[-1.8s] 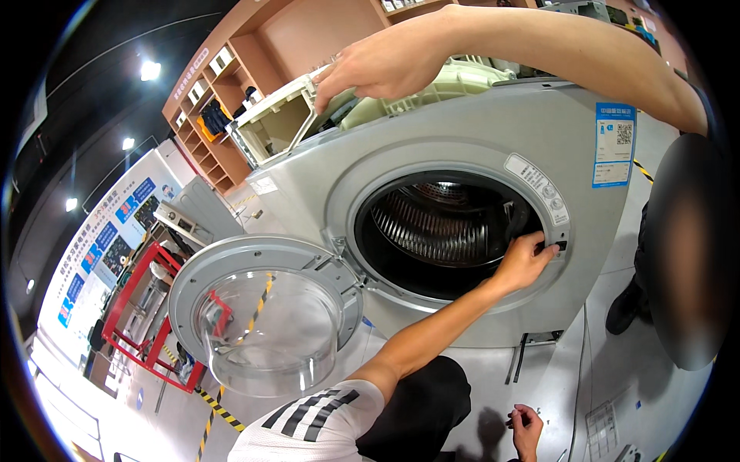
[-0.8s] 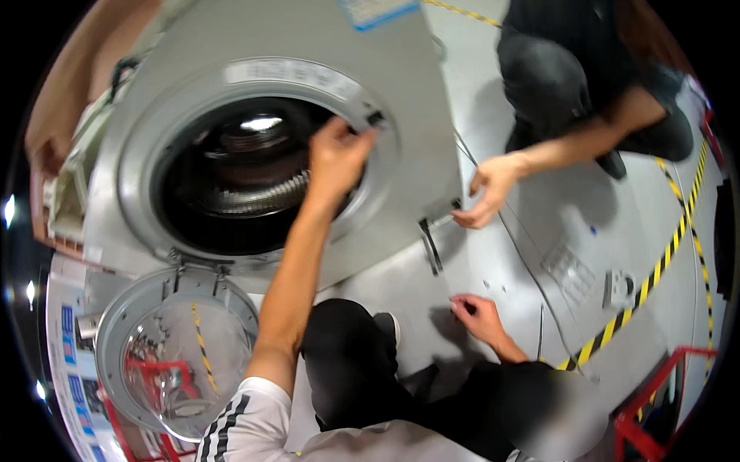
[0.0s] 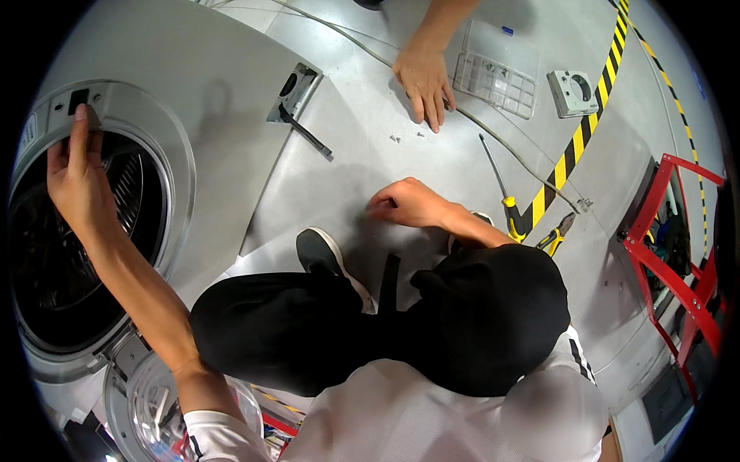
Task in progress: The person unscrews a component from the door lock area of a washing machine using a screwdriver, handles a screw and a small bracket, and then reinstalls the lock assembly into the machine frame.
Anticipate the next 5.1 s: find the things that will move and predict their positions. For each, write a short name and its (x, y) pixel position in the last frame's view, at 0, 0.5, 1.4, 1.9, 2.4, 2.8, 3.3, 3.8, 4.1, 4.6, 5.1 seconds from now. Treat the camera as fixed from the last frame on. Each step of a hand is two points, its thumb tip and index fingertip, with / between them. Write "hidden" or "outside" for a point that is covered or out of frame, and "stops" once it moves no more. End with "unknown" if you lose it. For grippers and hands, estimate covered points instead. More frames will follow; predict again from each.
small metal screw: (398, 140) (398, 140) (398, 140) (398, 140) (398, 140) (398, 140) (398, 140) (398, 140) (400, 139) (410, 140) (420, 140)
left hand: (83, 115)/(78, 112) (85, 116)/(75, 115) (80, 112)/(73, 116) (78, 113)/(73, 115) (80, 113)/(72, 118) (86, 129)/(79, 129) (79, 120)/(72, 123) (80, 129)/(77, 129) (80, 131)/(75, 131) (73, 130)/(73, 131) (72, 134)/(75, 136)
right hand: (377, 215)/(377, 207) (389, 194)/(388, 188) (407, 160)/(407, 153) (408, 165)/(408, 157) (406, 168)/(407, 164) (406, 169)/(407, 168) (407, 150)/(406, 145) (400, 145)/(398, 142) (401, 144)/(401, 142) (407, 146)/(407, 141) (416, 144)/(416, 143)

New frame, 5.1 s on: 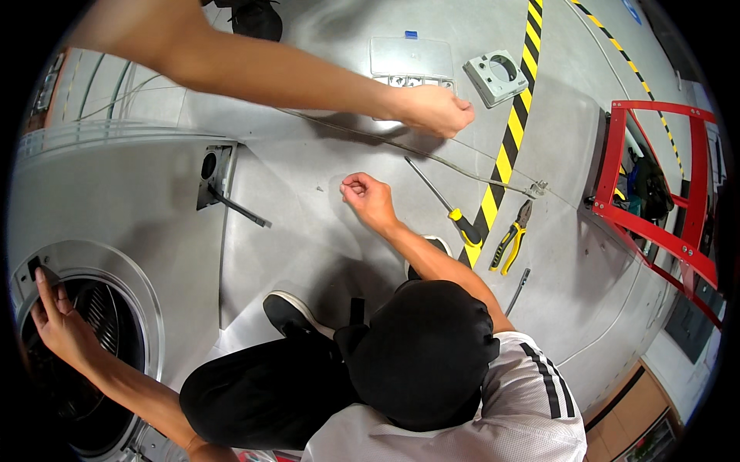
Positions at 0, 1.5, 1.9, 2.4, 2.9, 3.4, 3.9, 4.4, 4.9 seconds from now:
small metal screw: (343, 185) (310, 188) (181, 238) (32, 281) (27, 277) (28, 274) (28, 270) (29, 266) (30, 259)
left hand: (42, 279)/(45, 276) (41, 274)/(37, 271) (46, 263)/(40, 252) (45, 264)/(44, 246) (49, 261)/(47, 242) stops
right hand: (344, 187)/(345, 185) (326, 189)/(317, 178) (221, 218)/(213, 206) (38, 267)/(31, 269) (35, 268)/(27, 273) (35, 270)/(28, 270) (34, 272)/(28, 267) (35, 272)/(32, 266) (28, 270)/(42, 257)

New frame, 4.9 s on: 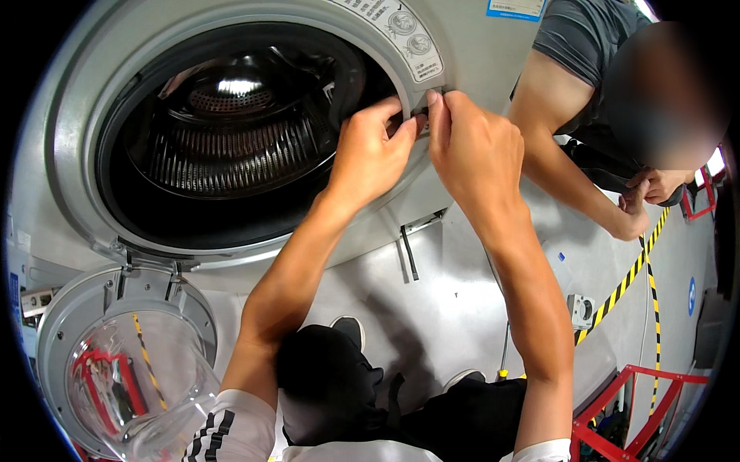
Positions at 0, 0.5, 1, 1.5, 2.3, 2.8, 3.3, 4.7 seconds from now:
yellow and black screwdriver: (504, 360) (504, 360) (504, 360) (504, 360) (502, 367) (508, 372) (542, 345) (527, 228)
left hand: (413, 122)/(421, 108) (413, 119)/(421, 107) (413, 120)/(422, 110) (413, 115)/(420, 106) (402, 105)/(383, 95) (394, 99)/(373, 84) (409, 109)/(398, 97) (419, 117)/(420, 109)
right hand: (435, 100)/(453, 128) (430, 112)/(450, 129) (435, 105)/(453, 129) (428, 116)/(453, 138) (498, 379)/(510, 372) (503, 383)/(512, 375) (540, 366)/(551, 351) (534, 272)/(549, 235)

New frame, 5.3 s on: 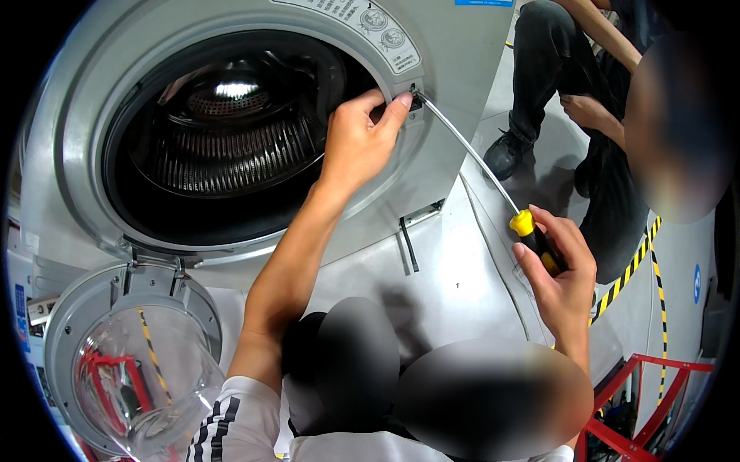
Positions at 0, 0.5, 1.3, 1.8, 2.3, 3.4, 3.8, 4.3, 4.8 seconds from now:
yellow and black screwdriver: (510, 202) (507, 203) (519, 212) (537, 207) stops
right hand: (520, 251)/(534, 215) (516, 249)/(527, 213) (542, 272)/(558, 217) (559, 287)/(587, 239) (583, 298)/(588, 264) (573, 307)/(592, 260) (573, 299)/(593, 255) (553, 307)/(594, 257) (548, 296)/(586, 265)

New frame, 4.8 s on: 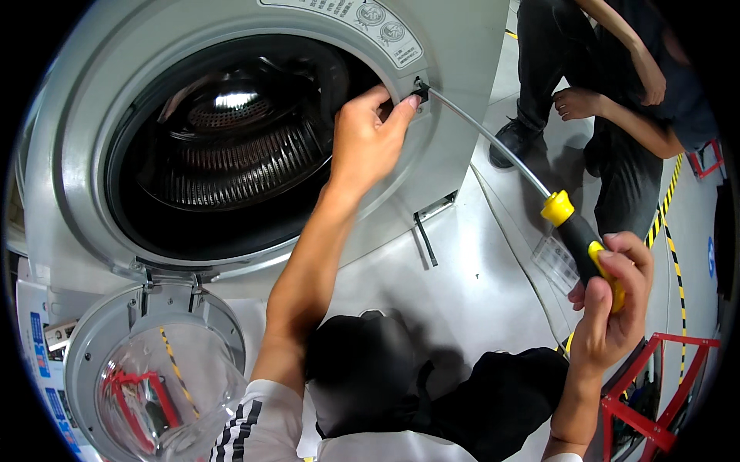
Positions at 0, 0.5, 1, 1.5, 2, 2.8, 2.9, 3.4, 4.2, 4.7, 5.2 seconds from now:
yellow and black screwdriver: (548, 195) (527, 214) (523, 212) (529, 206) (537, 201) (523, 208) (543, 213) (607, 264) (560, 323) (546, 309) (537, 279)
small metal screw: (476, 276) (476, 276) (476, 276) (476, 276) (476, 276) (476, 276) (476, 276) (476, 276) (476, 276) (485, 244) (477, 199)
left hand: (413, 101)/(412, 96) (413, 101)/(413, 97) (411, 99)/(411, 95) (412, 99)/(411, 91) (412, 99)/(412, 94) (411, 99)/(410, 94) (415, 101)/(410, 91) (413, 182)/(398, 127) (466, 278)/(471, 274) (481, 244)/(481, 247) (464, 190)/(475, 195)
right hand: (571, 285)/(607, 251) (548, 318)/(580, 264) (537, 314)/(595, 256) (543, 303)/(584, 262) (604, 287)/(592, 243) (533, 294)/(573, 245) (565, 296)/(582, 250) (632, 314)/(622, 294) (585, 344)/(571, 346) (568, 333)/(560, 326) (566, 323)/(565, 298)

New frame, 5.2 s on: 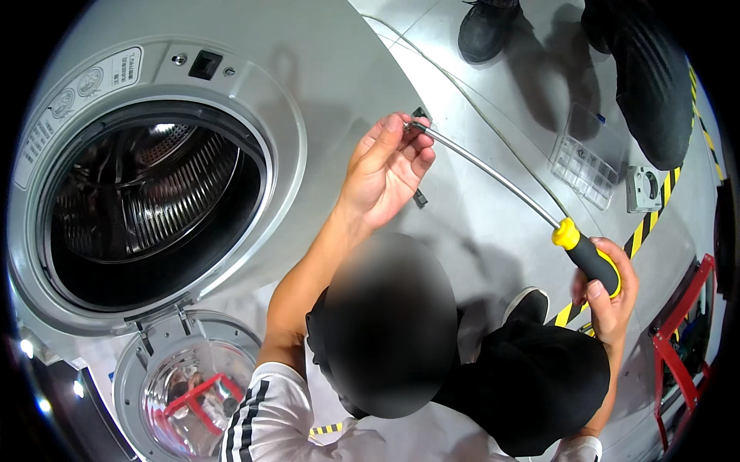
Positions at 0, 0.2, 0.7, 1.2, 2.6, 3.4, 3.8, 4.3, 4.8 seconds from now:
yellow and black screwdriver: (543, 215) (539, 216) (535, 212) (518, 183) (409, 189) (406, 183) (401, 185) (404, 180) (397, 185)
small metal screw: (406, 125) (400, 121) (399, 125) (347, 105) (243, 69) (236, 68) stops
left hand: (389, 116)/(404, 119) (381, 115)/(396, 118) (380, 118)/(396, 119) (334, 103)/(350, 100) (244, 77)/(265, 63) (255, 82)/(279, 60) (250, 85)/(282, 73) (260, 79)/(295, 74) (262, 82)/(301, 77)
right hand: (590, 284)/(591, 239) (582, 288)/(588, 243) (570, 285)/(581, 243) (560, 266)/(572, 212) (479, 308)/(464, 225) (489, 329)/(491, 194) (484, 322)/(500, 209) (478, 318)/(508, 215) (484, 302)/(488, 232)

